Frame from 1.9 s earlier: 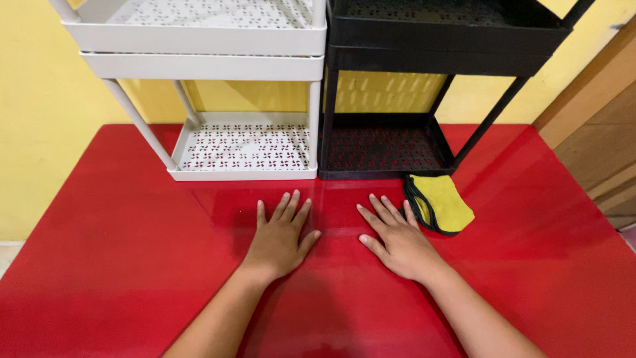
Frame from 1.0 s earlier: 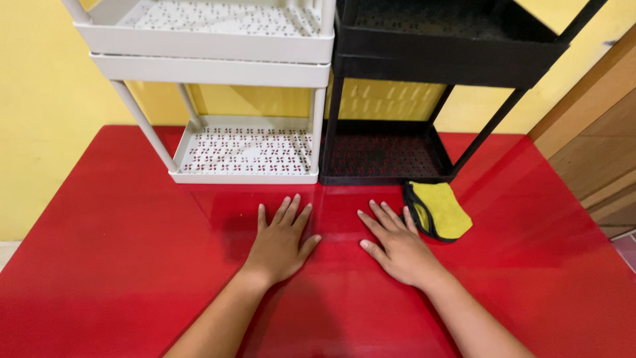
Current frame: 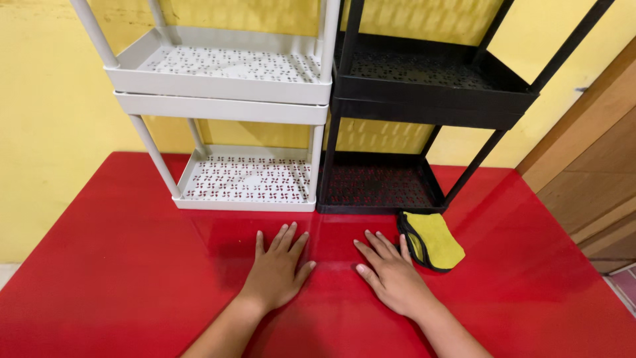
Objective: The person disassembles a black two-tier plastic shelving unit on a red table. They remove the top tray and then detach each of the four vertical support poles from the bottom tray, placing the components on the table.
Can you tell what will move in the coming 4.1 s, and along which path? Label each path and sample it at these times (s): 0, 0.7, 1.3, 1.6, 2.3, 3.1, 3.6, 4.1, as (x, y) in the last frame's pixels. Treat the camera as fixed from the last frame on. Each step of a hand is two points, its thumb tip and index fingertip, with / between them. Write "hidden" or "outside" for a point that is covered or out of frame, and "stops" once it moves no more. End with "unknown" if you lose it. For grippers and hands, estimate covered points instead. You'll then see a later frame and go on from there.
white stacked shelving unit: (231, 105) (231, 105) (240, 108) (225, 108) (210, 109) (243, 112) stops
black two-tier shelving unit: (402, 143) (402, 143) (402, 143) (402, 143) (402, 143) (492, 146) (535, 152) (571, 153)
black tray with four poles: (427, 70) (427, 70) (427, 70) (427, 70) (427, 70) (523, 79) (571, 86) (616, 87)
yellow cloth with black trim: (431, 241) (431, 241) (431, 241) (431, 241) (431, 241) (526, 247) (558, 248) (584, 249)
left hand: (312, 263)/(303, 231) (287, 236)/(275, 210) (229, 207)/(225, 202) (219, 206)/(215, 204) (212, 206)/(205, 204) (399, 212)/(378, 185) (422, 217)/(411, 186) (465, 223)/(452, 185)
right hand: (360, 268)/(358, 242) (330, 271)/(325, 235) (298, 236)/(290, 206) (290, 234)/(279, 204) (291, 240)/(279, 212) (471, 227)/(472, 203) (507, 227)/(508, 212) (538, 225)/(538, 212)

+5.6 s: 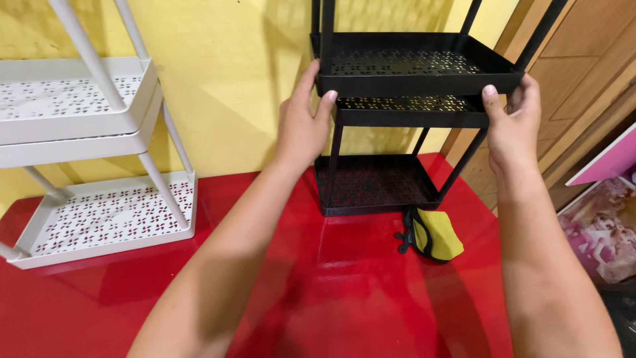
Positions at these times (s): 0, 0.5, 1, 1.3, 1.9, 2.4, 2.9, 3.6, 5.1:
white stacked shelving unit: (78, 147) (78, 147) (78, 147) (78, 147) (78, 147) (78, 147) (53, 155) (55, 157) (50, 207)
black two-tier shelving unit: (393, 141) (393, 141) (393, 141) (393, 141) (393, 141) (393, 141) (406, 145) (431, 143) (440, 141)
black tray with four poles: (412, 65) (319, 102) (247, 179) (249, 207) (270, 266) (282, 267) (282, 267) (282, 267) (290, 284)
black perforated tray: hidden hidden hidden hidden (266, 162) (289, 171) (289, 171) (289, 171) (286, 177)
left hand: (333, 93)/(315, 60) (223, 157)/(195, 120) (149, 266)/(124, 226) (149, 287)/(128, 248) (199, 325)/(194, 303) (173, 249)/(172, 240) (176, 241)/(176, 236) (174, 240)/(167, 234) (175, 234)/(158, 205)
right hand: (486, 89)/(510, 69) (419, 131)/(448, 105) (371, 204)/(398, 175) (361, 230)/(389, 201) (348, 293)/(356, 272) (370, 238)/(366, 212) (372, 216)/(371, 208) (395, 208)/(395, 198) (401, 211)/(416, 186)

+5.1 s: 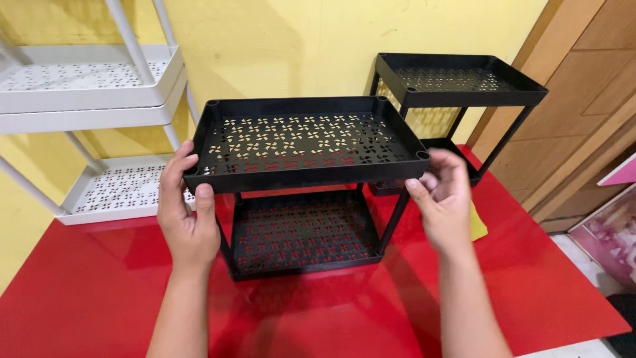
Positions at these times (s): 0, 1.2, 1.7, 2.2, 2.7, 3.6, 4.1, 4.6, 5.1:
black tray with four poles: (303, 233) (316, 235) (321, 240) (329, 257) (312, 255) (303, 256) (279, 264) (270, 253) (276, 254)
black perforated tray: (303, 141) (306, 142) (319, 146) (322, 151) (307, 150) (299, 155) (285, 162) (258, 157) (264, 168)
left hand: (207, 180)/(194, 155) (396, 195)/(416, 165) (378, 236)/(381, 202) (269, 166)/(273, 189) (344, 240)/(354, 211) (355, 246)/(362, 214) (325, 261)/(313, 231) (223, 220)/(203, 233) (121, 191)/(153, 182)
right hand: (408, 180)/(422, 157) (411, 191)/(395, 184) (441, 173)/(429, 158) (416, 207)/(395, 200) (394, 224)/(372, 217) (365, 242)/(347, 236) (332, 263)/(319, 260) (352, 224)/(336, 208) (406, 186)/(390, 177)

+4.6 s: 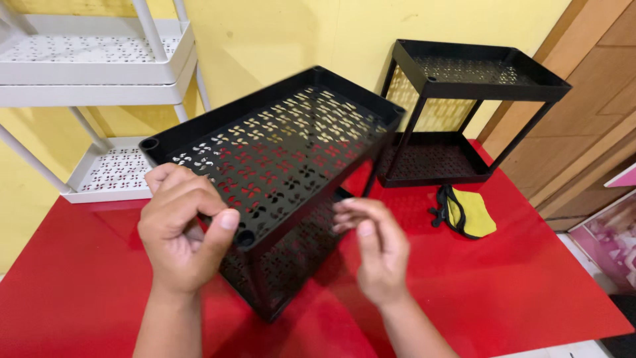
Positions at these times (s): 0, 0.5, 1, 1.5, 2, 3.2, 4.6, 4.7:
black tray with four poles: (283, 249) (290, 253) (292, 263) (293, 253) (295, 247) (299, 269) (290, 266) (288, 265)
black perforated tray: (276, 151) (280, 162) (274, 169) (287, 162) (293, 151) (290, 173) (295, 162) (292, 159)
left hand: (239, 214)/(218, 226) (140, 181)/(170, 171) (347, 237)/(337, 196) (367, 220)/(364, 192) (360, 219)/(354, 197) (326, 253)/(324, 222) (354, 232)/(365, 196) (351, 231)/(363, 194)
right hand: (367, 223)/(351, 205) (421, 186)/(404, 176) (421, 217)/(400, 209) (415, 214)/(395, 207) (414, 222)/(389, 217) (388, 167)/(389, 156) (424, 251)/(432, 187) (413, 237)/(427, 191)

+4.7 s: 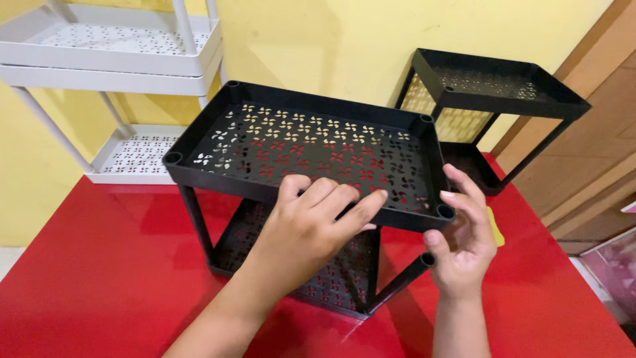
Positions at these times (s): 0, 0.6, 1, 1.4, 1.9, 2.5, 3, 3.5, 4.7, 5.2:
black tray with four poles: (298, 257) (307, 254) (306, 256) (308, 257) stops
black perforated tray: (316, 151) (335, 146) (342, 152) (341, 153) (324, 147) (330, 91) (327, 84) (315, 134) (312, 164) (312, 165)
left hand: (367, 227)/(383, 191) (217, 187)/(226, 182) (173, 171)/(208, 166) (238, 126)/(244, 112) (251, 145)/(254, 131) (197, 107)/(191, 71) (230, 99)/(235, 73) (225, 137)/(246, 130) (250, 171)/(254, 164) (212, 194)/(232, 185)
right hand: (429, 238)/(445, 195) (458, 207)/(466, 182) (474, 204)/(481, 175) (475, 203)/(482, 175) (458, 200)/(467, 172) (446, 136)/(460, 114) (420, 127)/(428, 110) (419, 149)/(393, 156) (374, 191)/(370, 183) (408, 210)/(402, 199)

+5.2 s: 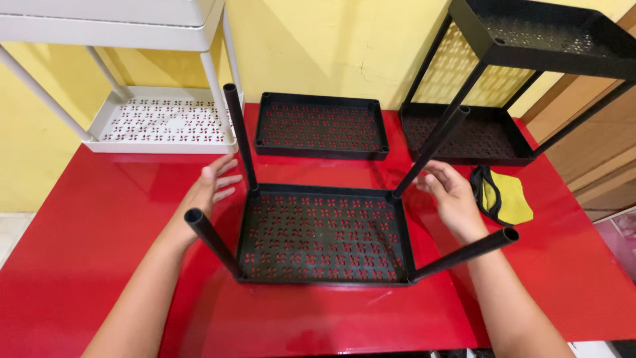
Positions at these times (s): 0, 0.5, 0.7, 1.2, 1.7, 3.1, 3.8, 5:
black tray with four poles: (324, 235) (324, 235) (321, 237) (316, 234) (306, 233) (302, 237) (293, 237) (303, 230)
left hand: (207, 166)/(230, 154) (222, 272)/(229, 241) (233, 280)/(237, 254) (286, 286)/(278, 268) (380, 297)/(378, 257) (383, 289)/(377, 247) (381, 286)/(374, 245) (369, 285)/(370, 239)
right hand: (427, 178)/(421, 166) (430, 283)/(420, 256) (410, 286)/(412, 268) (400, 280)/(408, 268) (425, 270)/(409, 258) (428, 255)/(402, 241) (379, 249)/(387, 256) (376, 169)/(374, 152)

